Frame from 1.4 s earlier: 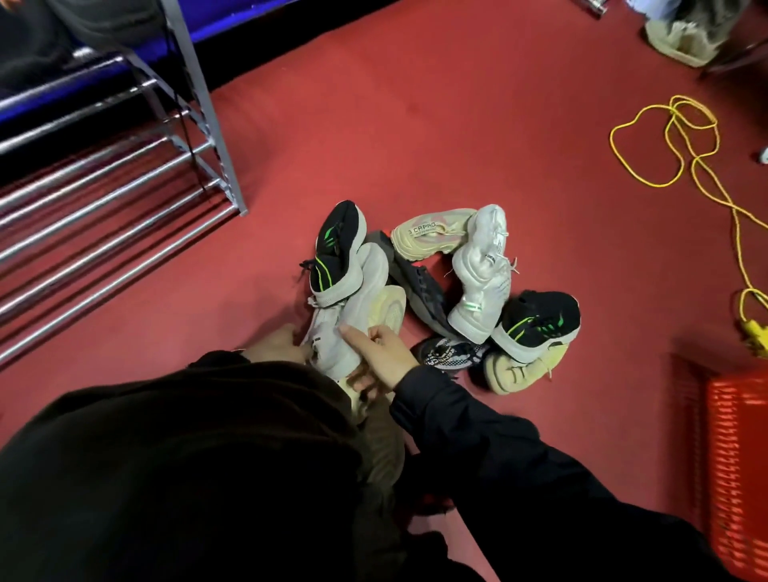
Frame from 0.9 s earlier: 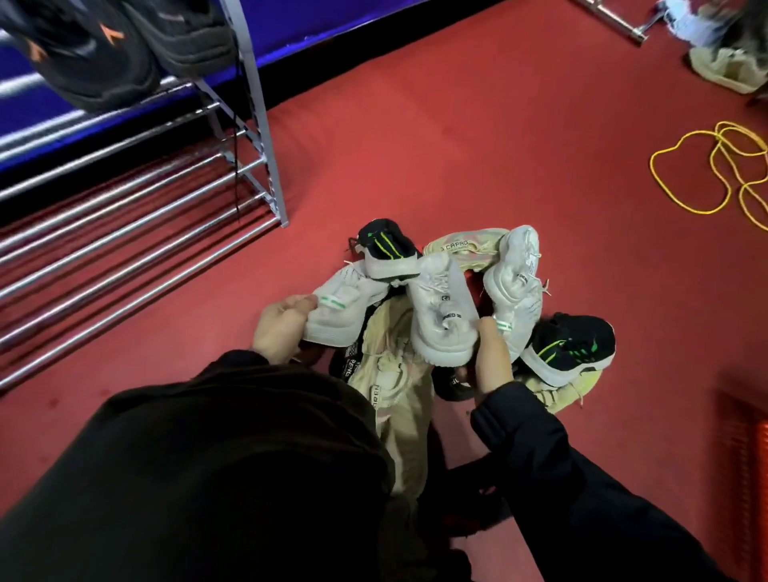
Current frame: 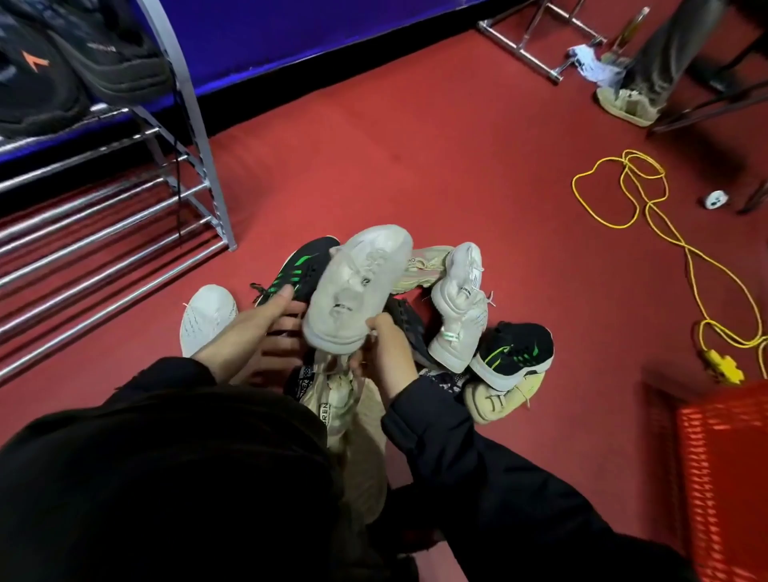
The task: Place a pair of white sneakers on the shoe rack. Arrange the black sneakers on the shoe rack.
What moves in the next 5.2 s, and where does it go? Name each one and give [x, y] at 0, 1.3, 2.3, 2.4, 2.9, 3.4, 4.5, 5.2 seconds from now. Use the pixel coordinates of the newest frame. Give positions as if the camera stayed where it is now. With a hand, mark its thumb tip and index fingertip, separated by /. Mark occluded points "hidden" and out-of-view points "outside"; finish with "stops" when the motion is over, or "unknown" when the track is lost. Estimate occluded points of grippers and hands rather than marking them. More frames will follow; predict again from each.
white sneaker with black lettering: [358, 288] [265, 267] hidden hidden outside outside outside outside
white sneaker with black lettering: [461, 275] [434, 256] hidden hidden outside outside outside outside
black sneaker with orange accents: [36, 74] [36, 74] [36, 74] [36, 74] [36, 74] [36, 74] outside outside
left hand: [305, 293]/[313, 315] [254, 301]/[251, 291] unknown
right hand: [364, 322]/[355, 340] [448, 266]/[434, 288] outside outside outside outside outside outside

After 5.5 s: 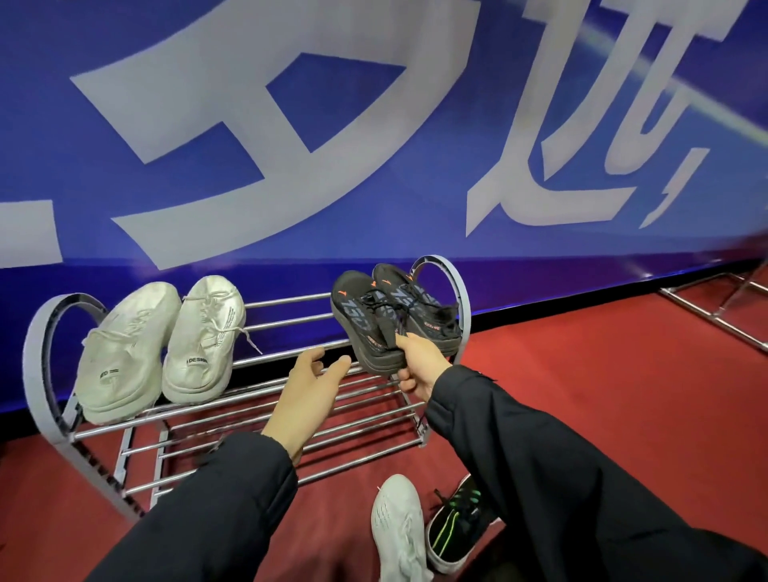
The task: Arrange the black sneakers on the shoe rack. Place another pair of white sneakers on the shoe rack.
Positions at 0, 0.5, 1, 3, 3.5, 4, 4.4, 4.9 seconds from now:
white sneaker with green tag: [400, 529] [400, 529] [400, 529] hidden hidden [482, 481] [466, 352] [272, 332]
white sneaker with green tag: hidden hidden hidden hidden hidden [674, 581] [642, 362] [349, 263]
right hand: [388, 339]/[388, 344] [388, 320]/[396, 343] [382, 350]/[409, 334] unknown

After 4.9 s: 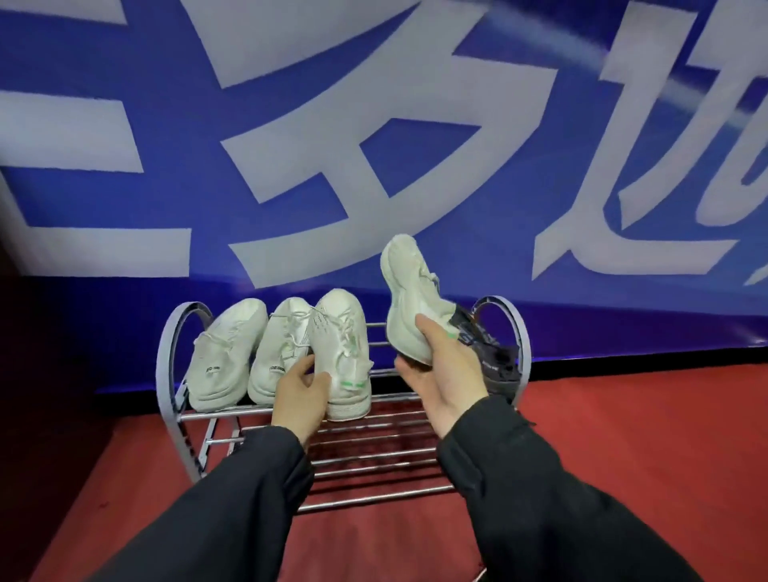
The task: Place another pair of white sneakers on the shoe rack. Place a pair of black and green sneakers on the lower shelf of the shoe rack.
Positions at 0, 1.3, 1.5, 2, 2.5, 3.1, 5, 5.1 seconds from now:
white sneaker with green tag: [415, 298] [385, 343] [386, 342] [380, 341] stops
black and green sneaker: [552, 569] [552, 569] [552, 569] [552, 569] [552, 569] [552, 569] [567, 573] [556, 554]
left hand: [328, 376]/[336, 355] [343, 393]/[334, 367] [342, 390]/[336, 363] [342, 393]/[334, 360] [372, 394]/[374, 379] [497, 580]/[504, 569] outside outside
right hand: [412, 317]/[414, 316] [372, 373]/[403, 360] [376, 383]/[406, 353] [370, 388]/[399, 354] [399, 388]/[395, 384] outside unknown

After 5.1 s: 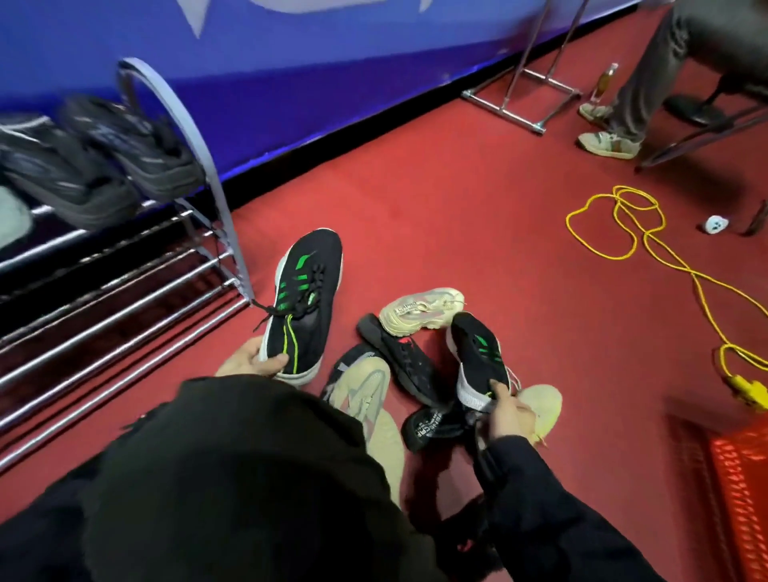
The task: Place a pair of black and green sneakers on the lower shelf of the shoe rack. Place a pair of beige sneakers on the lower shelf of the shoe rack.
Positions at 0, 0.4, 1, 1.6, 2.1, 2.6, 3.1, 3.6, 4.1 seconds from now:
black and green sneaker: [302, 306] [117, 367] outside outside outside outside stops
black and green sneaker: [478, 360] [287, 309] [40, 349] outside outside outside stops
chunky beige sneaker with gray and pink trim: [359, 391] [359, 391] [359, 391] [359, 391] [359, 391] [359, 391] [359, 391] [351, 420] [318, 334]
left hand: [289, 359]/[283, 341] [101, 415]/[119, 409] outside outside outside outside [221, 368]/[224, 358] [289, 385]/[291, 379] [308, 393]/[294, 371]
right hand: [489, 379]/[493, 395] [341, 318]/[354, 330] [119, 339]/[135, 340] [5, 346]/[6, 350] outside outside [230, 368]/[222, 372] [355, 402]/[385, 408] [337, 324]/[339, 325]

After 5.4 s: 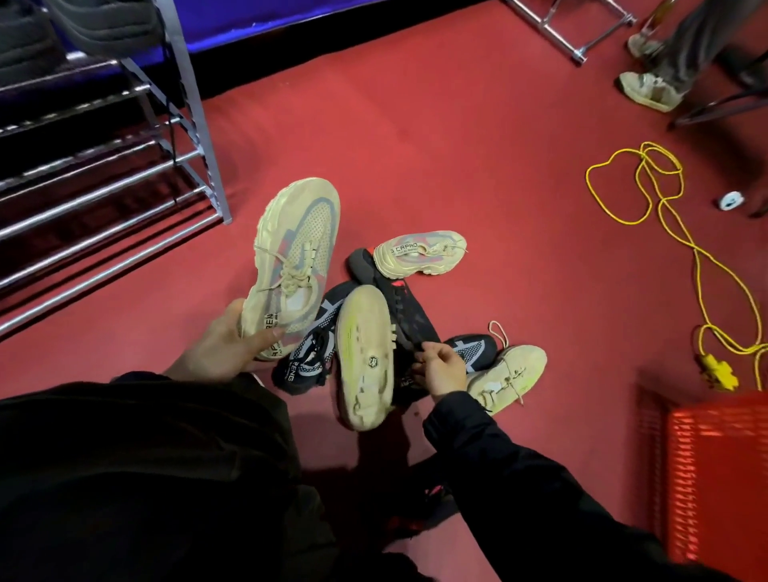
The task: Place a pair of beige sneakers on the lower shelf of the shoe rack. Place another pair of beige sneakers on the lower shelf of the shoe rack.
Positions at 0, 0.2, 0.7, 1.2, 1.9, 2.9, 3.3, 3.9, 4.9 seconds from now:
chunky beige sneaker with gray and pink trim: [290, 266] [307, 275] [273, 264] [87, 258] outside outside outside stops
chunky beige sneaker with gray and pink trim: [420, 253] [420, 253] [424, 247] [290, 238] [124, 220] outside outside stops
beige sneaker with neon yellow stripe: [365, 356] [365, 356] [365, 356] [365, 356] [365, 356] [365, 356] [365, 356] [365, 356] [331, 303]
left hand: [284, 328]/[276, 307] [300, 332]/[288, 311] [269, 329]/[262, 307] [146, 312]/[119, 304] outside outside outside [232, 312]/[243, 306] [316, 355]/[311, 322]
right hand: [426, 353]/[420, 352] [408, 298]/[407, 305] [406, 252]/[406, 264] [307, 265]/[296, 273] [136, 223]/[134, 242] [7, 174]/[12, 158] outside/[10, 181] [302, 306]/[290, 308] [355, 299]/[350, 308]

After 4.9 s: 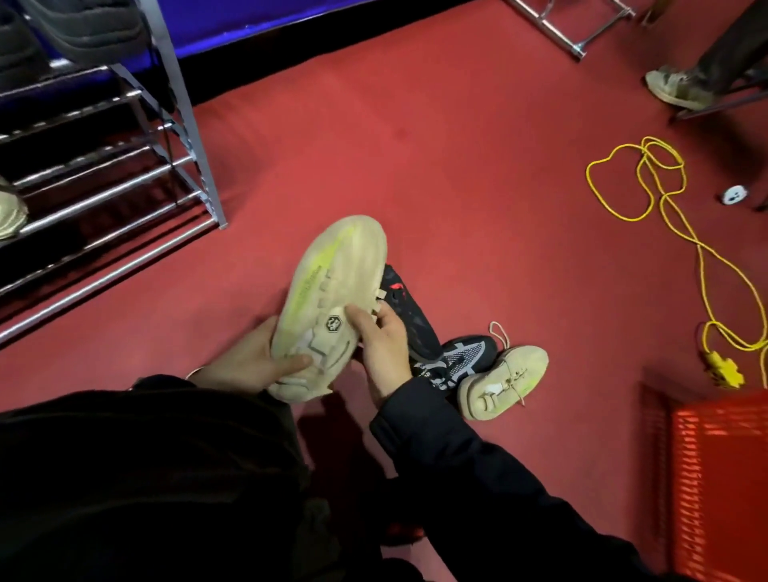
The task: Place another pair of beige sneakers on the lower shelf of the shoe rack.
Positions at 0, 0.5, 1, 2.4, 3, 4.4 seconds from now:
beige sneaker with neon yellow stripe: [328, 307] [348, 317] [254, 270] [10, 143] [17, 156] [27, 174]
beige sneaker with neon yellow stripe: [504, 382] [494, 350] [483, 316] [96, 132] [77, 130] [97, 136]
left hand: [313, 362]/[307, 327] [327, 362]/[323, 332] [258, 315]/[248, 300] [66, 162]/[47, 172] [75, 200]/[47, 176] [80, 205]/[51, 191]

